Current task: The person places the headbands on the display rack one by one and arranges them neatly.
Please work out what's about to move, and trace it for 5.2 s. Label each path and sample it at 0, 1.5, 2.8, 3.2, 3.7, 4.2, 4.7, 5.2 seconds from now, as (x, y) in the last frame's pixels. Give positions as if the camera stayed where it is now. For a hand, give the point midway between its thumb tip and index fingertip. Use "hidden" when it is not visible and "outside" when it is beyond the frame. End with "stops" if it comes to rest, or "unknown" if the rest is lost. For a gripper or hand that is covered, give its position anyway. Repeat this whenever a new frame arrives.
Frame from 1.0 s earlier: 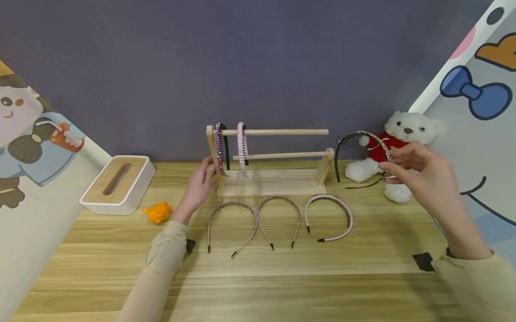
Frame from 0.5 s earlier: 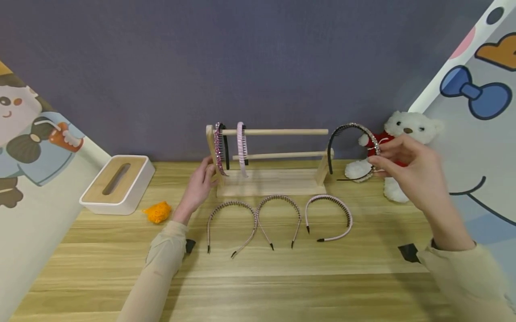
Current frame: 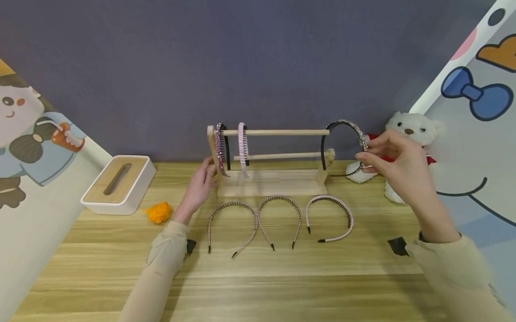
black rhinestone headband: (347, 144) (296, 131) (265, 139) (265, 141) (265, 148) stops
right hand: (366, 155) (309, 144) (269, 150) (267, 149) (268, 145) (279, 148) (297, 155) (318, 168)

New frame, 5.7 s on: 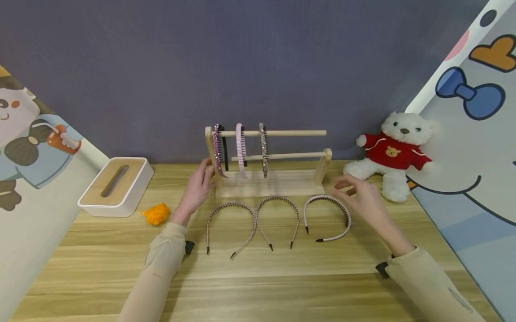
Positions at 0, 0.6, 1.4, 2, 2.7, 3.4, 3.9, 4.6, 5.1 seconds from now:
wide light pink headband: (327, 216) (327, 216) (332, 217) (337, 211) (342, 198) (341, 185) (344, 173) (337, 152) (332, 145)
right hand: (336, 187) (348, 210) (352, 216) (358, 204) (361, 190) (360, 183) (361, 173) (357, 154) (350, 148)

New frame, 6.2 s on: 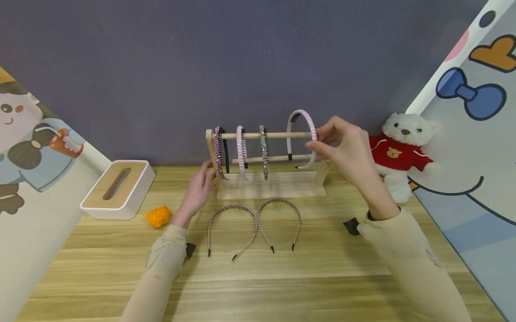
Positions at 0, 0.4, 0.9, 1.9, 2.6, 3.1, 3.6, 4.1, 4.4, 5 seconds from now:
wide light pink headband: (304, 137) (293, 134) (283, 135) (280, 147) stops
right hand: (315, 142) (303, 139) (290, 142) (284, 151) (292, 153) (298, 175) (292, 197) (294, 204) stops

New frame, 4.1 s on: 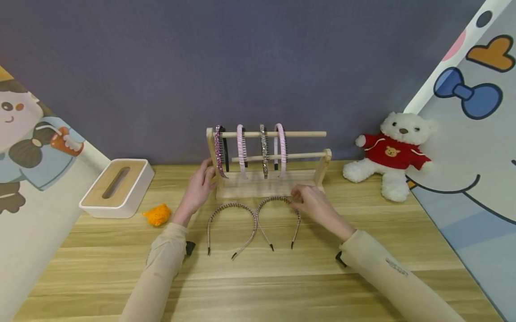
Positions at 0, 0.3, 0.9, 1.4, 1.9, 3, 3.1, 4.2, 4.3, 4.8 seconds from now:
thin pink-and-black toothed headband: (279, 219) (279, 219) (280, 218) (290, 214) (302, 209) (336, 185) (337, 181) (339, 150) (338, 148) (332, 134)
right hand: (293, 202) (293, 206) (295, 204) (306, 200) (320, 196) (358, 176) (360, 173) (362, 147) (361, 145) (349, 138)

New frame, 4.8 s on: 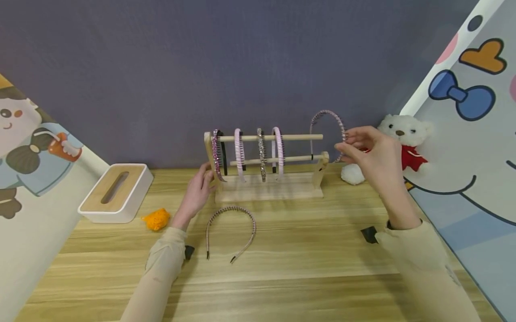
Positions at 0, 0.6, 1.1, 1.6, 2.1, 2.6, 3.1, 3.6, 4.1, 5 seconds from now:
thin pink-and-black toothed headband: (328, 136) (304, 134) (293, 147) (294, 151) (297, 156) stops
right hand: (345, 140) (317, 138) (302, 149) (299, 152) (302, 151) (298, 165) (260, 200) (249, 216) (249, 223) (252, 214)

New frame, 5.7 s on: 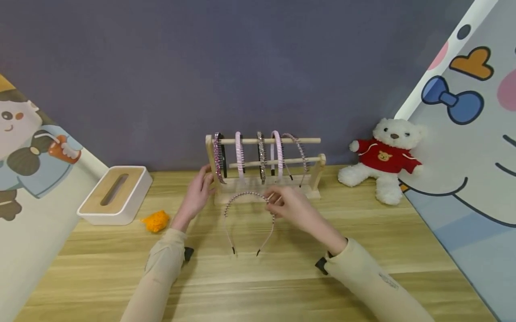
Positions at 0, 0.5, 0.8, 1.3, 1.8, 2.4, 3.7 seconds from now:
thin pink-and-black toothed headband: (250, 220) (277, 210) (291, 207) (313, 203) (332, 200) (348, 185) (339, 143)
right hand: (267, 204) (295, 195) (310, 194) (336, 194) (360, 192) (379, 179) (357, 140)

